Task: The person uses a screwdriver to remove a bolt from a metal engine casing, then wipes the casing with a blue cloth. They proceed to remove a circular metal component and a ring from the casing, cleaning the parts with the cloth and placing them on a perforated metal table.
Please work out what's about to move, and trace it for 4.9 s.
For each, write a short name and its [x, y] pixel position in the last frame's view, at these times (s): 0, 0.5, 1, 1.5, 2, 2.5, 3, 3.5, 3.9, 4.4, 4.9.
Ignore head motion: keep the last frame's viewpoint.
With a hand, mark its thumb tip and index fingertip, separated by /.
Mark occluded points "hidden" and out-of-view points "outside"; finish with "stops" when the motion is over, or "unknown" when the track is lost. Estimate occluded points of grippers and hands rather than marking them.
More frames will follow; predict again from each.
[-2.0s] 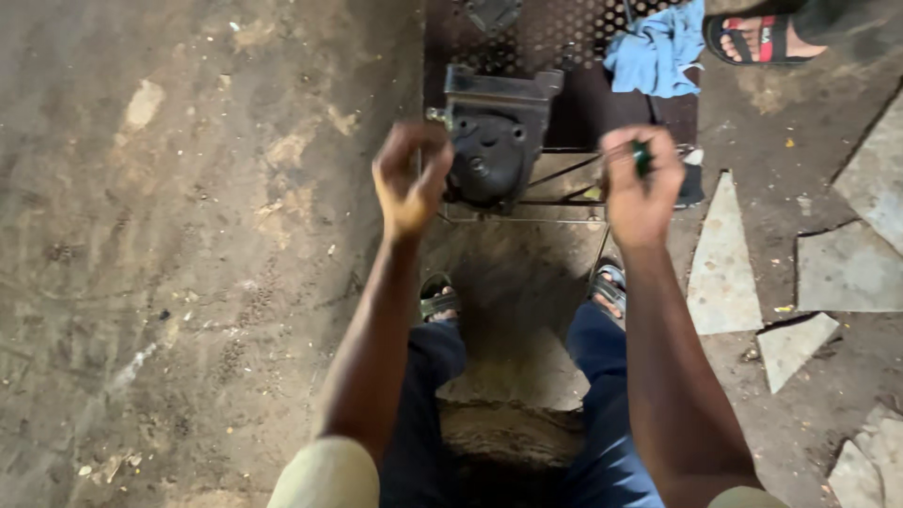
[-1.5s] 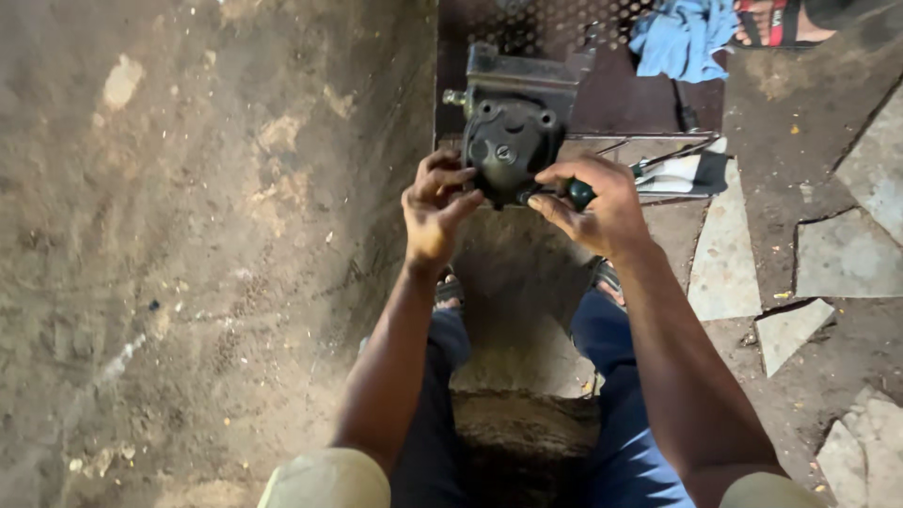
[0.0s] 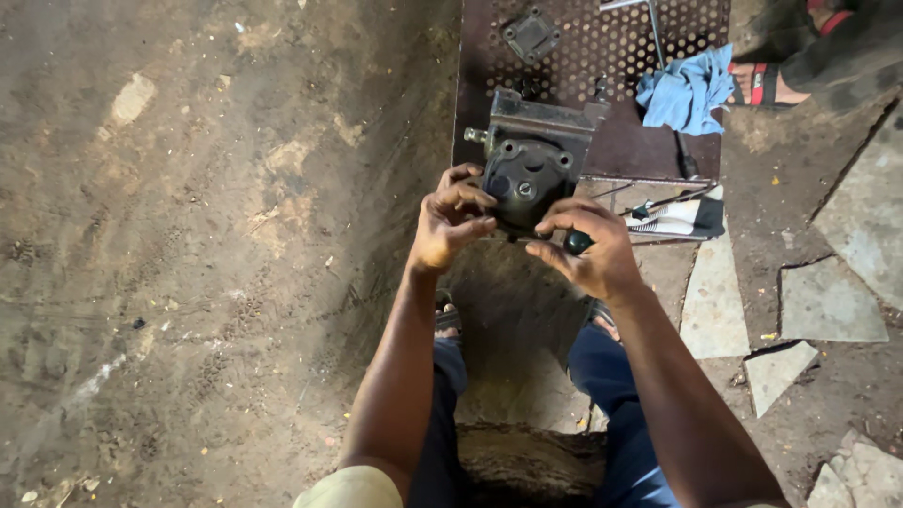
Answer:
green-handled screwdriver: [577, 243] [580, 243] [579, 245] [581, 246] [581, 243] [584, 245] [653, 205] [653, 70] [653, 79] [647, 89] [685, 74]
small dark bolt: [539, 236] [540, 237] [539, 234] [540, 236] [540, 237] [540, 234] [609, 190] [623, 88] [622, 95] [619, 105] [604, 94]
left hand: [489, 227]/[483, 212] [491, 229]/[489, 208] [493, 230]/[489, 211] [494, 231]/[490, 212] [498, 228]/[489, 213] [497, 232]/[488, 213] [504, 230]/[485, 211] [500, 232]/[496, 212] stops
right hand: [534, 247]/[545, 230] [541, 244]/[548, 234] [535, 248]/[542, 234] [537, 246]/[542, 233] [538, 245]/[543, 232] [542, 240]/[547, 227] [612, 188]/[624, 180] [623, 88]/[636, 77] [626, 95]/[642, 83] [625, 104]/[638, 90] [652, 71]/[660, 64]

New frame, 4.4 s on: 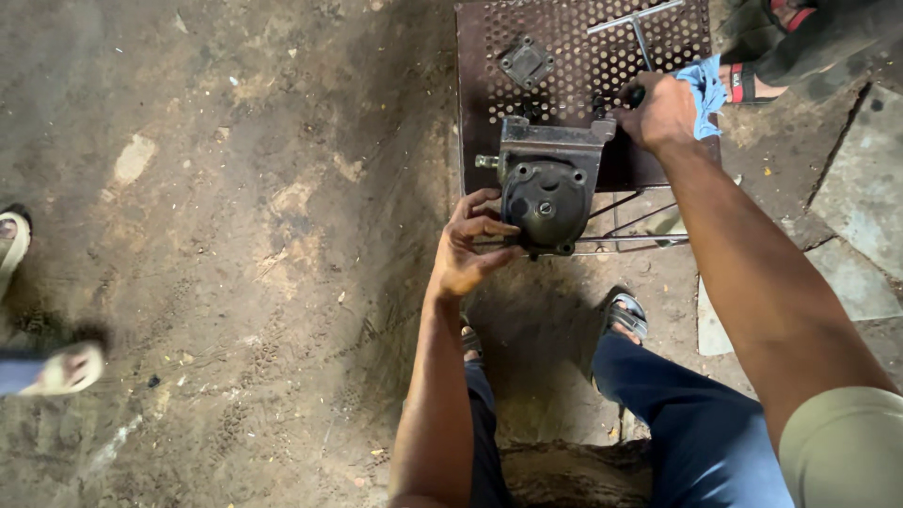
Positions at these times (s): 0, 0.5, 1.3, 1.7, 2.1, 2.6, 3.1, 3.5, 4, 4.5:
green-handled screwdriver: [635, 96] [674, 80] [636, 224] [641, 216] stops
right hand: [615, 111]/[626, 98] [641, 80]/[648, 72] [606, 208]/[608, 203] [609, 204]/[613, 199] stops

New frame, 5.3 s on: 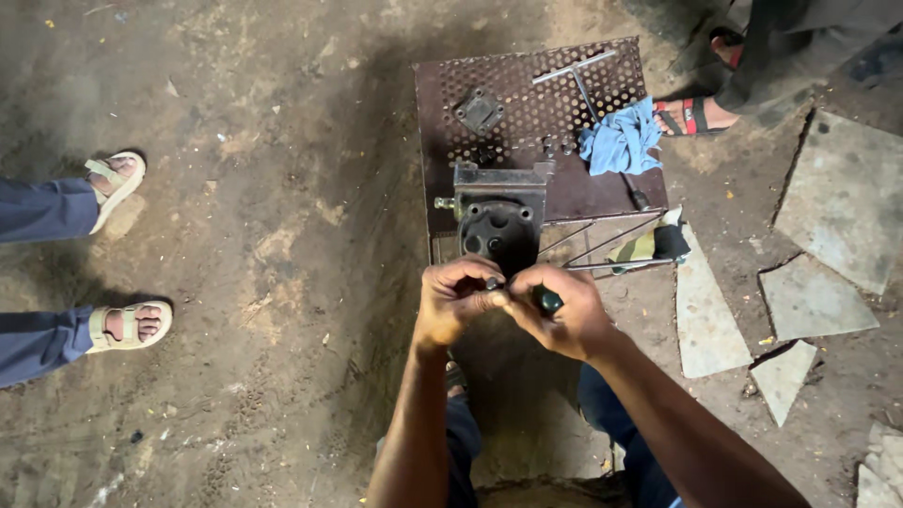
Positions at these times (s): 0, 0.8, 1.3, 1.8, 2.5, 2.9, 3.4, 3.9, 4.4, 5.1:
green-handled screwdriver: [547, 301] [551, 295] [637, 176] [599, 118] [608, 136] [671, 223] [626, 241] [562, 228] [520, 233] [508, 251]
small dark bolt: [492, 284] [518, 288] [602, 176] [577, 139] [571, 151] [565, 163] stops
left hand: [504, 300]/[498, 282] [517, 294]/[501, 258] [458, 255]/[453, 248] [459, 257]/[455, 252] [521, 262]/[505, 229] [516, 259]/[504, 234] [524, 262]/[506, 241] [529, 262]/[504, 247] [554, 293]/[480, 207] [555, 293]/[519, 219]
right hand: [505, 304]/[518, 290] [526, 297]/[518, 273] [604, 172]/[618, 167] [582, 129]/[596, 124] [596, 132]/[607, 127] [707, 183]/[709, 168] [680, 219]/[679, 198] [590, 219]/[583, 191] [521, 243]/[499, 214] [523, 250]/[503, 227]

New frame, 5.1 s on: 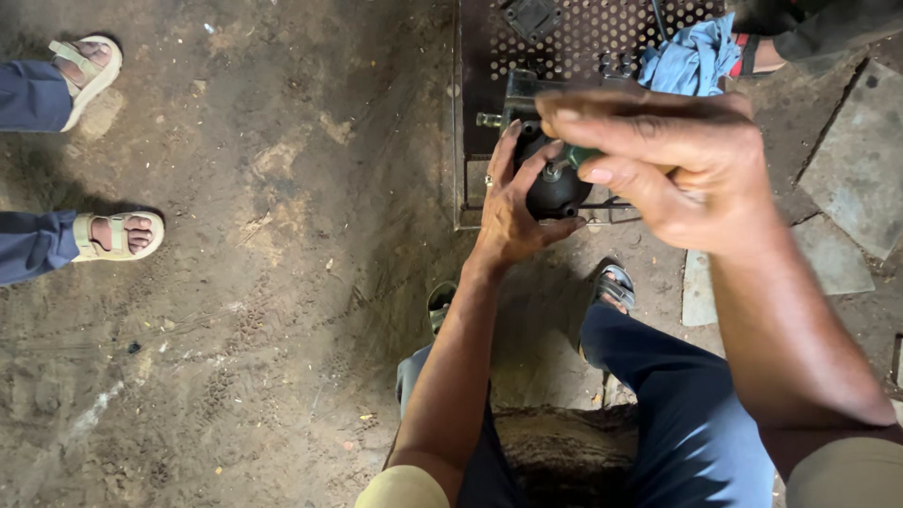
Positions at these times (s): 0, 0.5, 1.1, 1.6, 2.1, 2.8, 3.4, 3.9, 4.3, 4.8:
green-handled screwdriver: [578, 154] [576, 154] [584, 150] [579, 156] [580, 169] [581, 150] [596, 138] [588, 154] [586, 150] [580, 155]
right hand: [594, 156]/[581, 121] [573, 165]/[582, 117] [568, 192]/[581, 130] [587, 170]/[582, 120] [577, 175]/[577, 141] [583, 163]/[587, 126] [565, 165]/[572, 123] [560, 174]/[570, 126] [568, 171]/[573, 126] [570, 178]/[567, 124]

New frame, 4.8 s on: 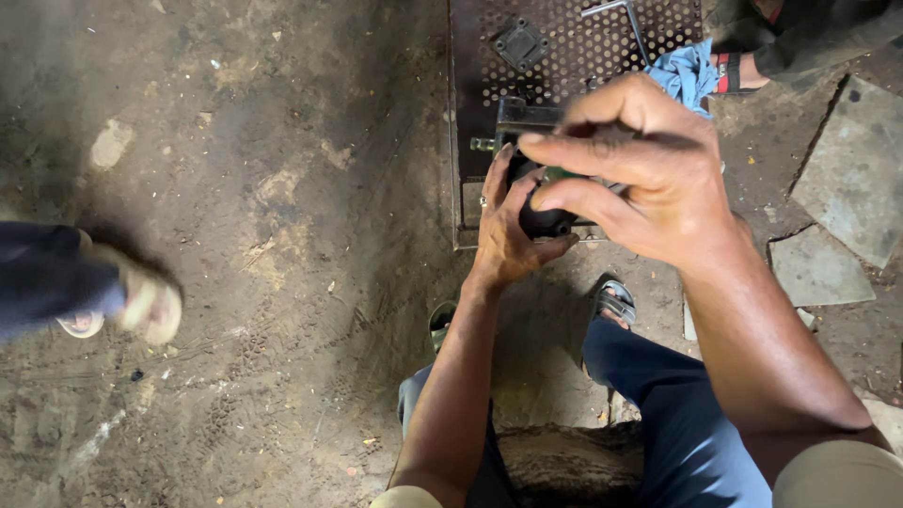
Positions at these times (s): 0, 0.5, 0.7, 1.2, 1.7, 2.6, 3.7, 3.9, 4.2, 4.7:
green-handled screwdriver: [560, 174] [559, 171] [565, 171] [561, 169] [547, 182] [564, 168] [569, 153] [556, 173] [559, 166] [755, 142]
left hand: [572, 240]/[540, 167] [568, 230]/[541, 168] [550, 202]/[534, 170] [552, 199]/[536, 168] [554, 200]/[532, 170] [553, 203]/[539, 169] [554, 199]/[536, 170] [555, 199]/[538, 170] [554, 198]/[537, 168] [528, 193]/[518, 163]
right hand: [552, 196]/[546, 145] [571, 183]/[554, 148] [544, 191]/[543, 142] [553, 202]/[552, 152] [554, 190]/[549, 153] [558, 192]/[560, 140] [556, 186]/[551, 148] [552, 184]/[551, 144] [550, 196]/[552, 144] [869, 138]/[854, 111]

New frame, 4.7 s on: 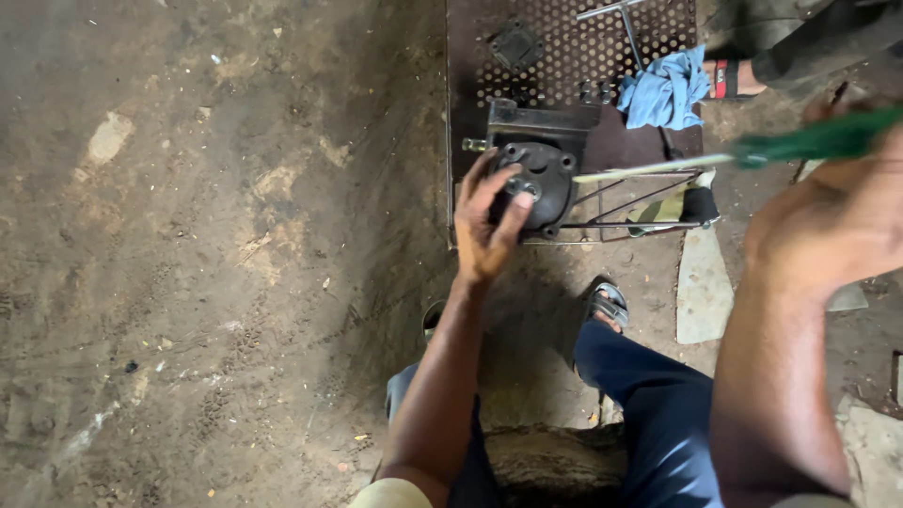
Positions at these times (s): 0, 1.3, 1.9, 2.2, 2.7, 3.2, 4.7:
green-handled screwdriver: [748, 152] [661, 221] [676, 179] [703, 167] [626, 153] [590, 174] [588, 187]
small metal lock nut: [516, 186] [580, 67] [588, 69] stops
left hand: [524, 197]/[515, 168] [563, 84]/[579, 49] [514, 232]/[471, 153] [545, 255]/[490, 160] [580, 254]/[514, 156] stops
right hand: [859, 152]/[846, 124] [716, 168]/[696, 157] [683, 161]/[688, 131] [739, 162]/[761, 128] [660, 151]/[685, 111] [601, 195]/[622, 135] [608, 207]/[619, 187]

